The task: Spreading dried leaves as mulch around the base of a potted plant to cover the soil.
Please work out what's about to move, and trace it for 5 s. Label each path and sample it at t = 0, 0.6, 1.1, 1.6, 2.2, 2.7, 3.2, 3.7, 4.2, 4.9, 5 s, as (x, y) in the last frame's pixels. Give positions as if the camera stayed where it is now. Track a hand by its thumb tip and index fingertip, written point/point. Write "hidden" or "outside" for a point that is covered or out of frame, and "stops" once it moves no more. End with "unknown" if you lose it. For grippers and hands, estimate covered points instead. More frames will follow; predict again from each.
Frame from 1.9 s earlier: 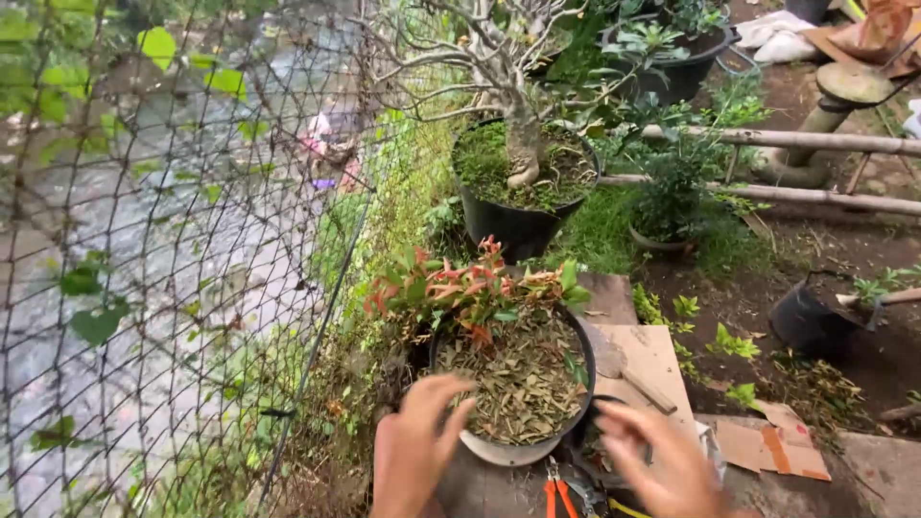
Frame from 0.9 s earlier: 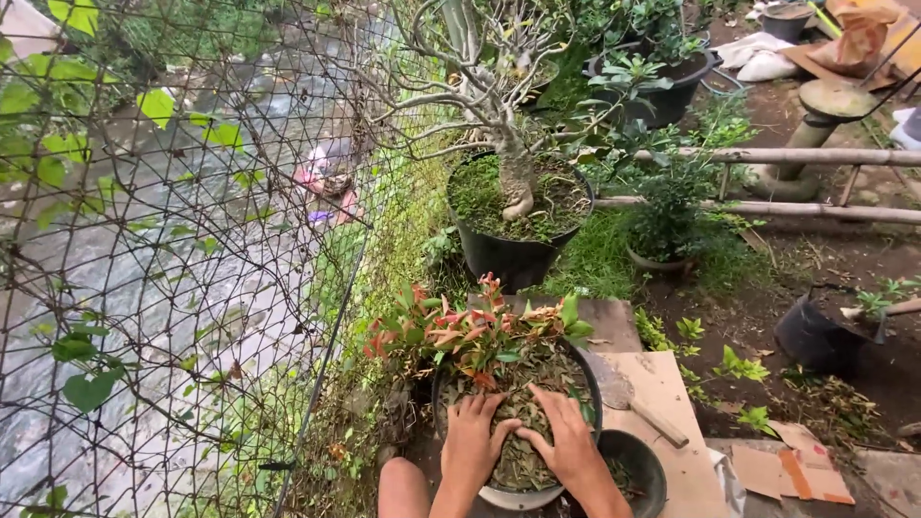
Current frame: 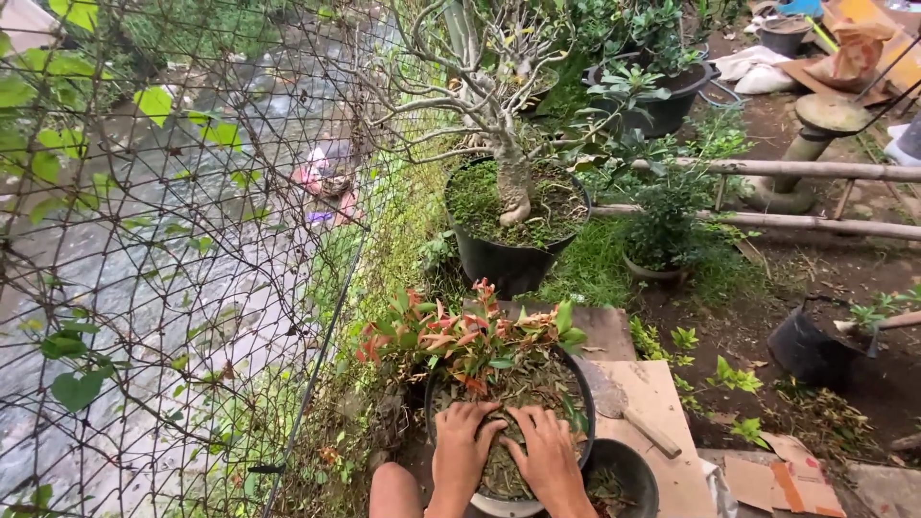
left hand: (502, 423)/(494, 406) (506, 431)/(501, 404) (502, 429)/(500, 404) (502, 428)/(500, 408) (502, 427)/(498, 409) (504, 427)/(505, 414) (501, 420)/(499, 407) (488, 415)/(478, 401) (480, 459)/(475, 414) (489, 430)/(485, 398) (501, 430)/(494, 397)
right hand: (504, 440)/(509, 412) (518, 429)/(523, 401) (523, 430)/(518, 400) (523, 429)/(516, 418) (540, 430)/(531, 413) (623, 453)/(624, 437) (524, 461)/(520, 419) (509, 444)/(505, 408) (498, 448)/(493, 420) (514, 430)/(515, 402) (516, 429)/(513, 398)

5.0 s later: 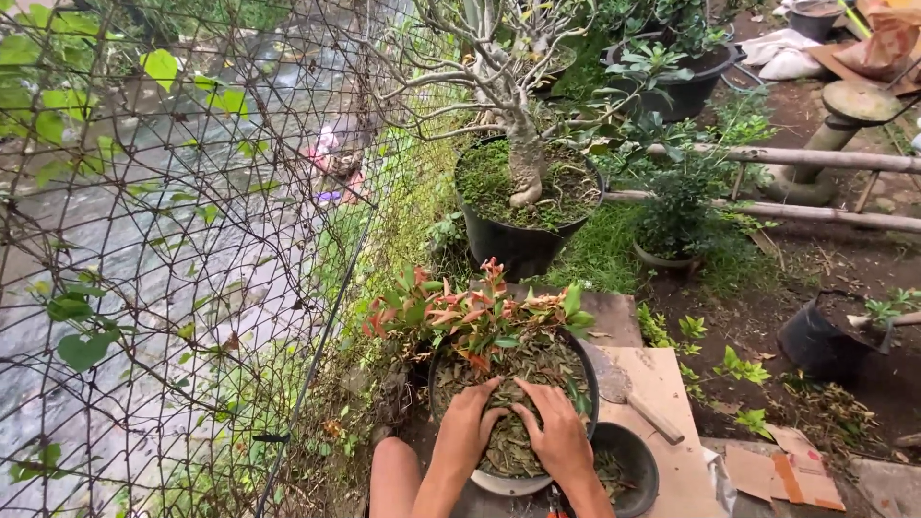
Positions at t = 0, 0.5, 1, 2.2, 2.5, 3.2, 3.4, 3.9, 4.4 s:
left hand: (503, 409)/(497, 376) (492, 402)/(496, 382) (511, 420)/(507, 390) (488, 414)/(497, 382) (502, 406)/(504, 375) (484, 397)/(483, 384) (483, 397)/(479, 381) (483, 397)/(483, 383) (489, 398)/(492, 382)
right hand: (517, 408)/(516, 377) (513, 411)/(510, 392) (513, 412)/(515, 394) (516, 405)/(515, 390) (528, 395)/(526, 378) (500, 418)/(506, 394) (511, 411)/(512, 401) (502, 421)/(501, 405) (521, 403)/(521, 392)

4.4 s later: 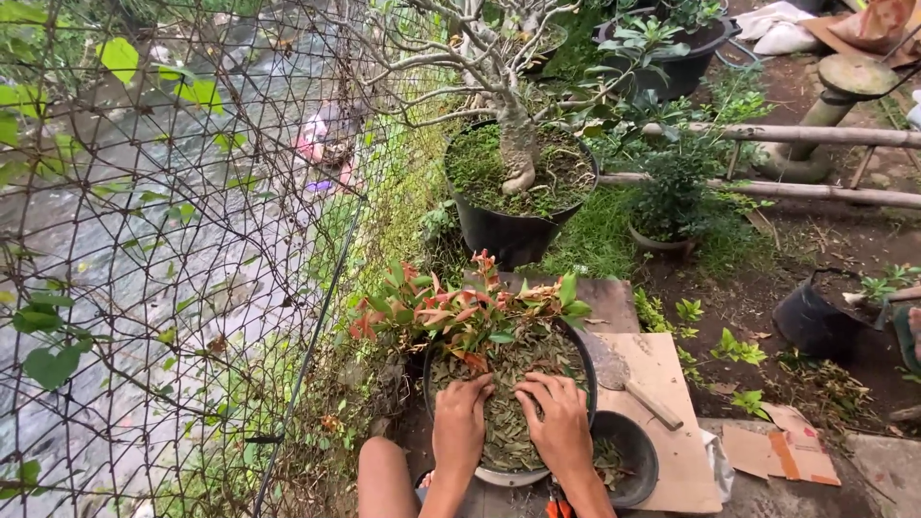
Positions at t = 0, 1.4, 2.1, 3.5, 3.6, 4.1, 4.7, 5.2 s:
left hand: (486, 394)/(488, 377) (508, 403)/(507, 385) (516, 405)/(508, 388) (494, 427)/(474, 383) (488, 422)/(474, 380) (489, 415)/(488, 393) (482, 453)/(472, 402) (501, 407)/(499, 391)
right hand: (519, 398)/(518, 387) (563, 420)/(559, 405) (604, 421)/(603, 399) (523, 396)/(521, 369) (508, 404)/(521, 368) (512, 417)/(503, 390) (509, 409)/(511, 380) (521, 402)/(513, 382)

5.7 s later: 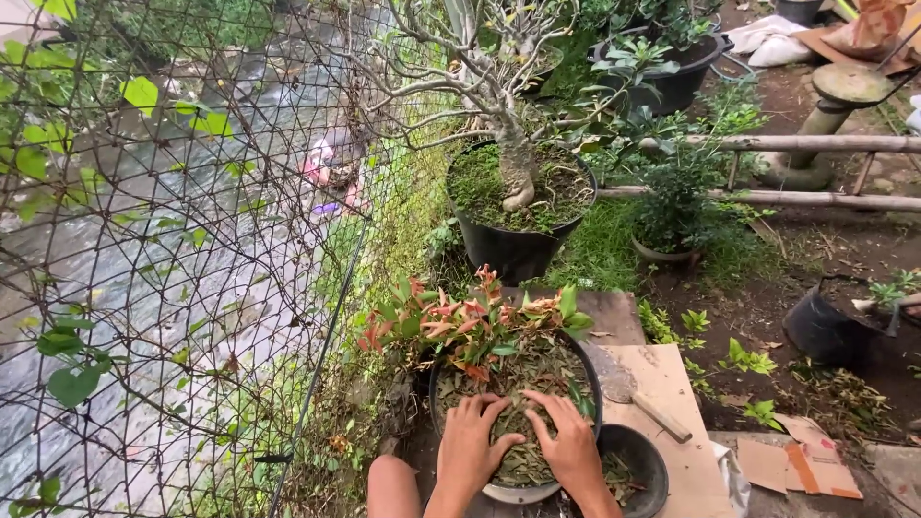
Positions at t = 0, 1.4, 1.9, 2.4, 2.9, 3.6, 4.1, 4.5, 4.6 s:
left hand: (524, 436)/(507, 400) (525, 442)/(517, 420) (528, 446)/(515, 416) (537, 455)/(511, 396) (499, 418)/(499, 395) (478, 414)/(491, 394) (494, 434)/(485, 394) (508, 411)/(499, 381) (503, 405)/(493, 385)
right hand: (527, 414)/(522, 391) (529, 416)/(520, 400) (539, 419)/(536, 402) (632, 459)/(643, 429) (520, 441)/(516, 402) (528, 404)/(533, 389) (500, 425)/(516, 385) (529, 411)/(525, 393) (531, 408)/(529, 385)

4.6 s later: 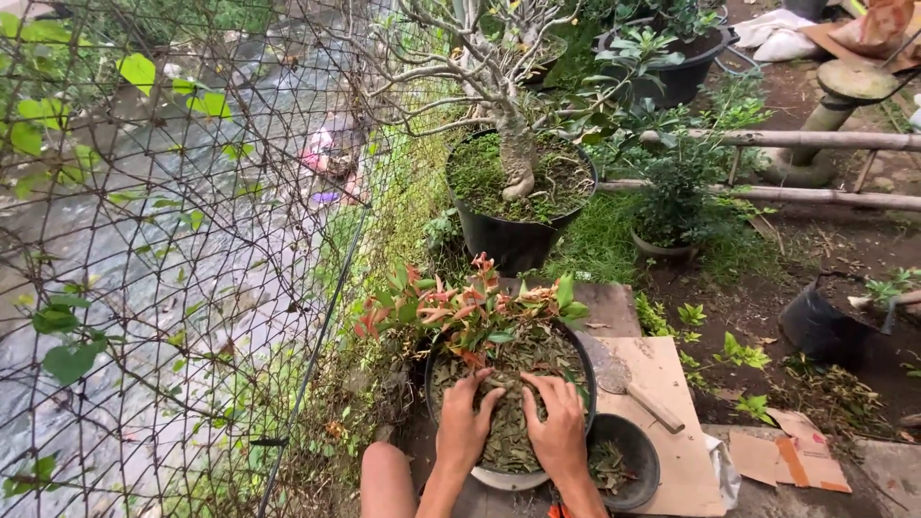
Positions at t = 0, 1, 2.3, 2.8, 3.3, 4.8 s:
left hand: (498, 392)/(489, 372) (475, 395)/(467, 366) (483, 393)/(476, 379) (525, 421)/(495, 367) (495, 404)/(487, 368) (497, 398)/(492, 383)

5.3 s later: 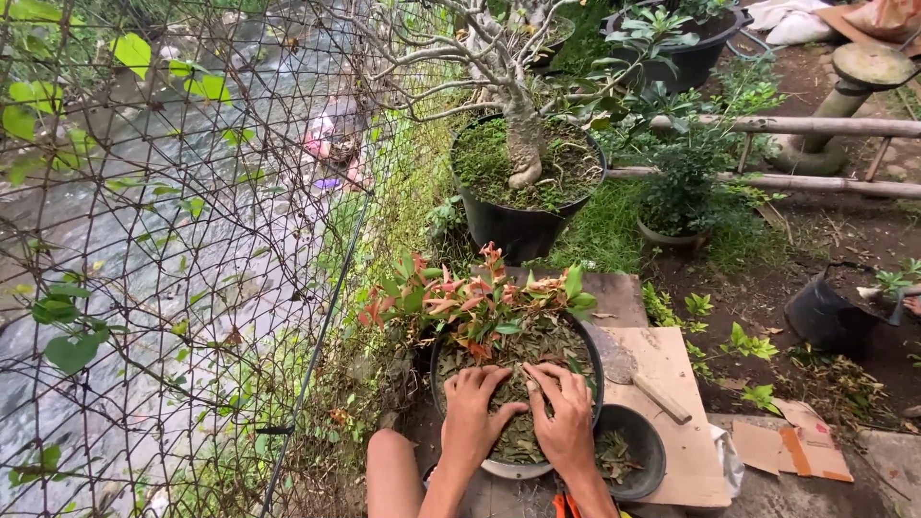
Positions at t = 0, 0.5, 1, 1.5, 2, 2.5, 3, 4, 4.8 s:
left hand: (527, 405)/(507, 369) (505, 393)/(507, 368) (508, 391)/(508, 374) (513, 390)/(514, 378) (501, 387)/(503, 368) (494, 384)/(497, 364) (506, 398)/(481, 364) (507, 396)/(496, 360) (496, 390)/(496, 371)
right hand: (530, 387)/(526, 364) (531, 389)/(531, 372) (558, 392)/(559, 378) (635, 441)/(647, 412) (523, 404)/(517, 368) (508, 413)/(508, 367) (533, 385)/(534, 358) (535, 382)/(534, 361) (519, 394)/(523, 380)

